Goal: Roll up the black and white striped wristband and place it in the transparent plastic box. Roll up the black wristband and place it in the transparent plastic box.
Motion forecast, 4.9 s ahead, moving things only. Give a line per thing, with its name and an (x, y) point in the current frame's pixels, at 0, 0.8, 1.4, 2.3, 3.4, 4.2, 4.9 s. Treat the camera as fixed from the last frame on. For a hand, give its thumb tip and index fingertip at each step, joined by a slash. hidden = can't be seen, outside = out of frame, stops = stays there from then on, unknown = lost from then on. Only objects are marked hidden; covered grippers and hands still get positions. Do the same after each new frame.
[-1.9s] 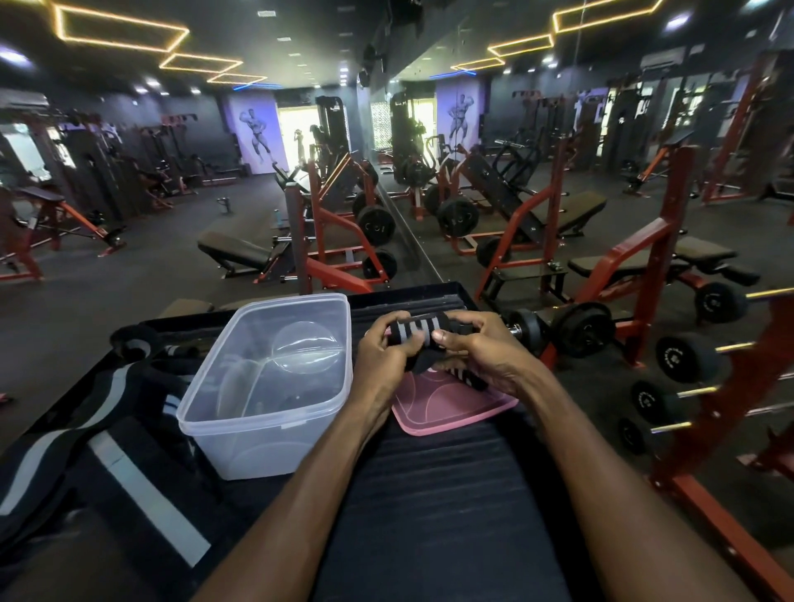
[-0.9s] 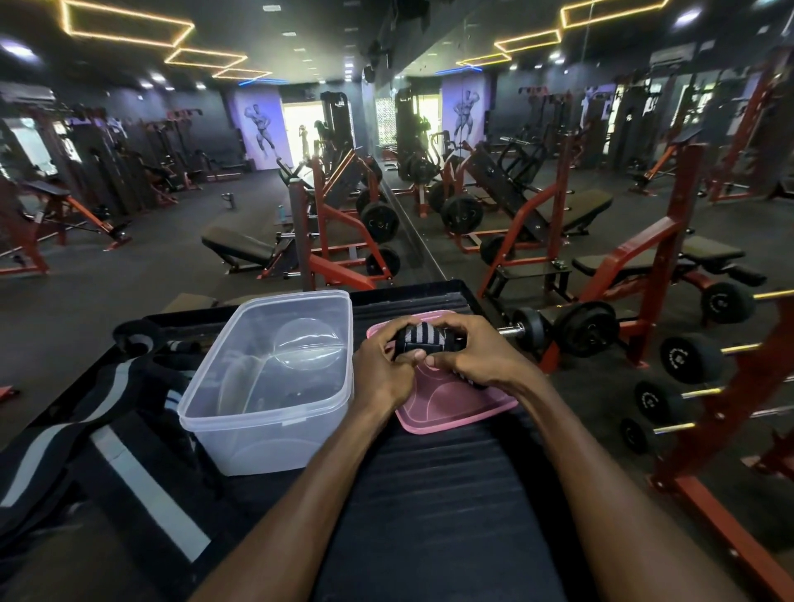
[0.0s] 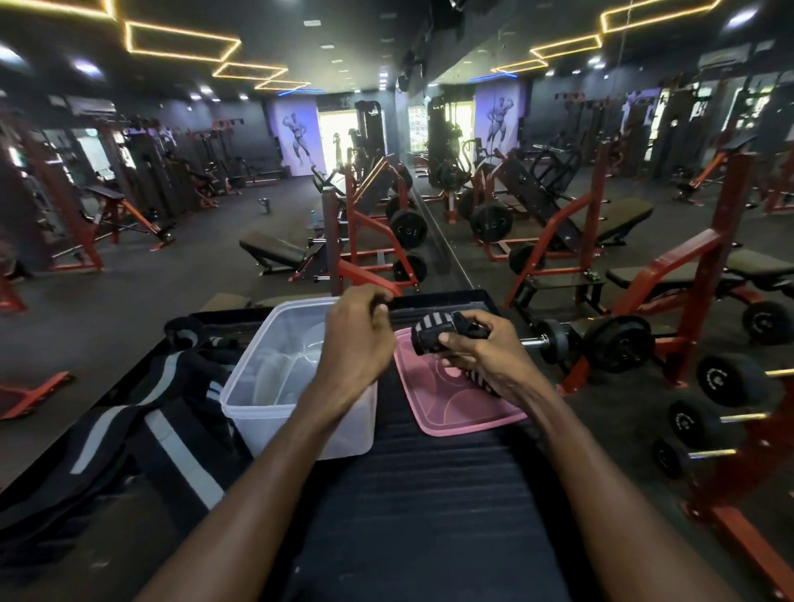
black and white striped rolled wristband: (440, 330) (294, 322) (277, 337) (273, 340) (275, 338) (251, 353) (251, 353)
black and white striped rolled wristband: (481, 379) (481, 379) (481, 379) (465, 365) (312, 341) (278, 345) (278, 345)
black wristband with two grey stripes: (215, 389) (215, 389) (215, 389) (215, 389) (215, 389) (215, 389) (183, 416)
left hand: (377, 304)/(389, 293) (270, 346)/(273, 316) (275, 357)/(269, 330) (275, 362)/(273, 344) (278, 365)/(274, 341) (218, 334)/(231, 331) (164, 371)/(177, 367)
right hand: (440, 343)/(445, 327) (304, 331)/(307, 309) (297, 350)/(298, 342) (447, 375)/(472, 361) (314, 338)/(314, 333) (264, 303)/(260, 306) (185, 385)/(192, 379)

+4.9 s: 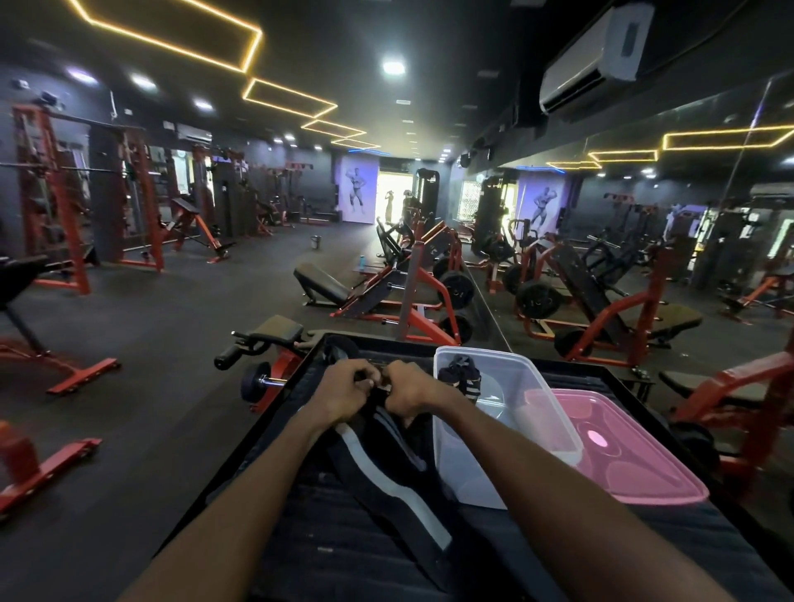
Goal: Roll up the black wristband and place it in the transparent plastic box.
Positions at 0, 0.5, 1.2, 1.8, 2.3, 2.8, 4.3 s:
black wristband with one grey stripe: (387, 484) (387, 484) (387, 484) (387, 484) (387, 484) (364, 466) (546, 405)
black wristband with one grey stripe: (333, 362) (301, 414) (302, 423) (295, 417) (307, 407) (407, 421) (737, 452)
black wristband with two grey stripes: (395, 428) (392, 386) (409, 410) (395, 426) (379, 412) stops
left hand: (362, 383)/(374, 382) (315, 374)/(322, 383) (330, 379)/(324, 393) (320, 374)/(279, 367) (346, 331)/(319, 329) (326, 401)/(309, 413) (537, 289)/(550, 272)
right hand: (390, 400)/(387, 396) (405, 346)/(394, 341) (401, 338)/(397, 338) (354, 379)/(356, 385) (340, 333)/(317, 364) (409, 362)/(397, 353) (621, 304)/(593, 309)

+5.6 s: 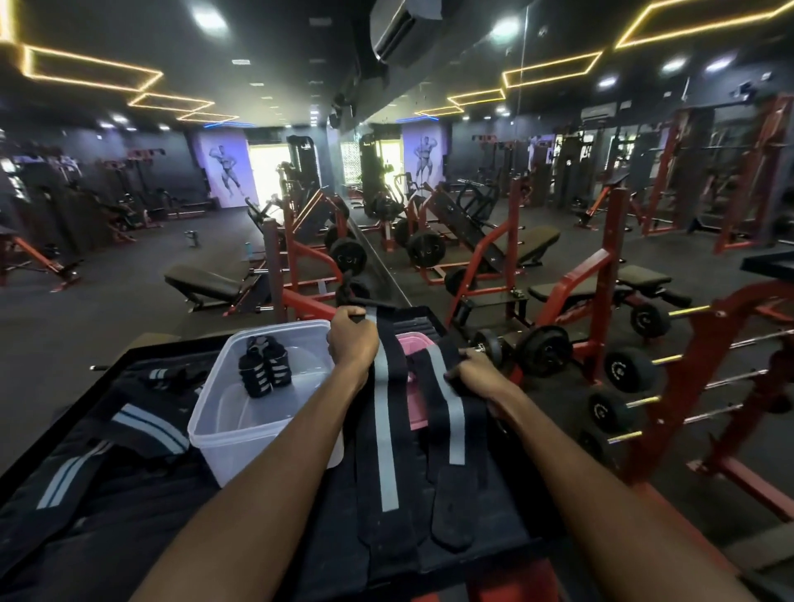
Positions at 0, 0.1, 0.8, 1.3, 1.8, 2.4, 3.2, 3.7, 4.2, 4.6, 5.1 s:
left hand: (358, 329)/(366, 312) (357, 323)/(366, 306) (378, 331)/(390, 326) (398, 325)/(391, 340) (403, 332)/(401, 339) (400, 336)/(399, 333) (398, 340)/(395, 334) (396, 337)/(394, 330) (387, 328)/(387, 324) (377, 321)/(382, 327) (382, 324)/(389, 326)
right hand: (448, 381)/(439, 367) (448, 385)/(435, 373) (414, 309)/(410, 327) (403, 334)/(395, 344) (413, 345)/(410, 343) (408, 345)/(404, 337) (411, 340)/(405, 339) (408, 334)/(400, 335) (406, 333)/(396, 329) (417, 323)/(396, 325) (417, 320)/(393, 324)

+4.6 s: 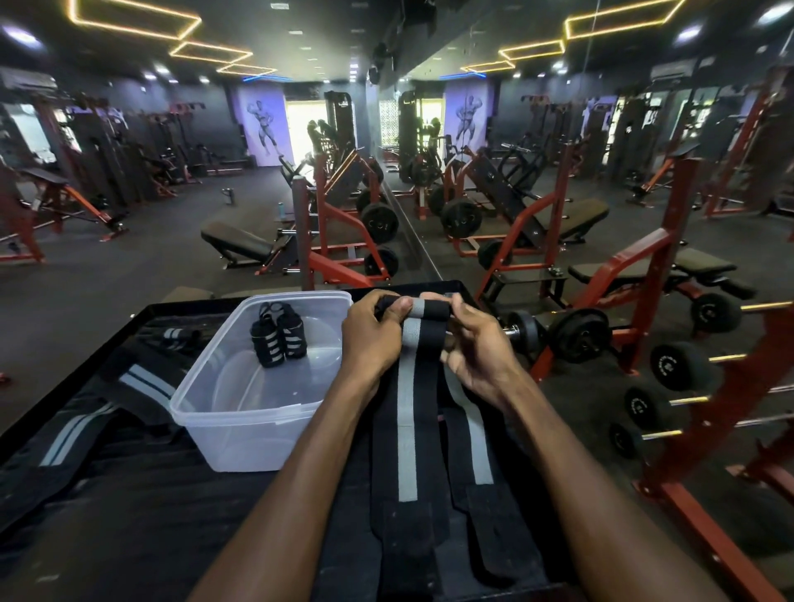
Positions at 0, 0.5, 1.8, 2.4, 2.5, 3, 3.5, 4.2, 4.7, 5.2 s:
black wristband with one grey stripe: (406, 416) (417, 416) (434, 391) (440, 383) (437, 384) (440, 373) (436, 367) (434, 348) (432, 325) (436, 315)
left hand: (403, 297)/(408, 305) (408, 301)/(416, 304) (420, 298)/(412, 310) (426, 295)/(423, 306) (430, 301)/(427, 311) (434, 308)/(430, 310) (436, 309)/(429, 310) (429, 312)/(425, 313) (427, 316)/(424, 308) (430, 318)/(425, 298)
right hand: (449, 302)/(425, 303) (449, 299)/(422, 302) (437, 322)/(435, 304) (441, 315)/(440, 301) (439, 319)/(438, 302) (441, 319)/(442, 303) (438, 317)/(440, 305) (435, 324)/(438, 305) (433, 329)/(437, 309) (439, 323)/(442, 304)

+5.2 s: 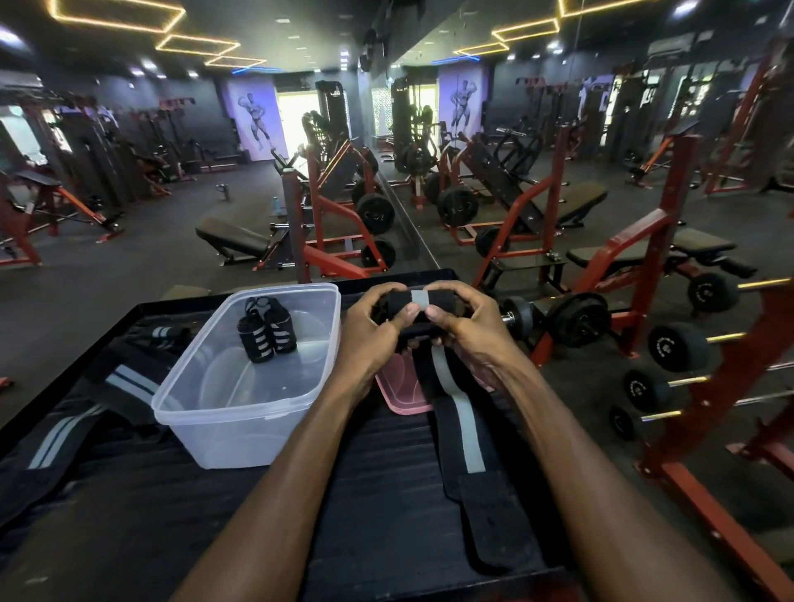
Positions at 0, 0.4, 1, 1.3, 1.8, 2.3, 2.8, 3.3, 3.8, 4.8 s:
black wristband with one grey stripe: (421, 305) (418, 309) (420, 311) (427, 313) (425, 304) (426, 305) (390, 325) (387, 335) (402, 372) hidden
black wristband with one grey stripe: (465, 417) (465, 417) (465, 417) (465, 417) (465, 417) (465, 417) (465, 417) (455, 409) (448, 410) (428, 413)
left hand: (415, 308)/(410, 288) (412, 318)/(412, 289) (420, 314)/(415, 297) (421, 304)/(418, 305) (421, 309)/(404, 293) (418, 314)/(392, 290) (385, 303)/(364, 305) (405, 340)/(373, 329) (399, 308)/(415, 335) (414, 308)/(420, 315)
right hand: (424, 313)/(426, 293) (426, 302)/(420, 298) (426, 297)/(422, 301) (427, 308)/(426, 294) (425, 309)/(429, 296) (424, 306)/(423, 298) (409, 328)/(408, 319) (440, 315)/(447, 336) (447, 304)/(448, 300) (427, 312)/(422, 309)

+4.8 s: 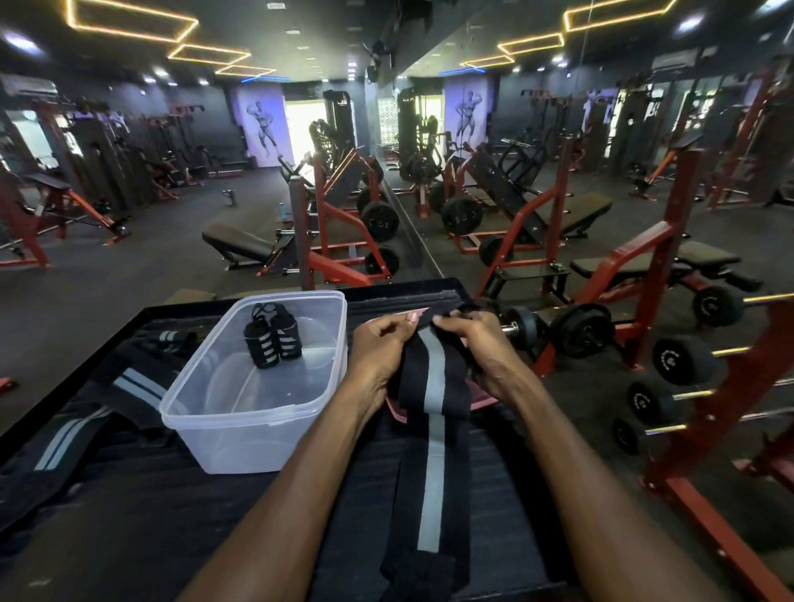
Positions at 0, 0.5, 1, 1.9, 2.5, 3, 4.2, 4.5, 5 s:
right hand: (432, 321)/(428, 318) (439, 323)/(441, 318) (444, 326)/(440, 319) (439, 314)/(442, 322) (440, 318)/(439, 325) (440, 317)/(435, 318) (442, 306)/(428, 316) (444, 321)/(434, 310) (440, 323)/(433, 311)

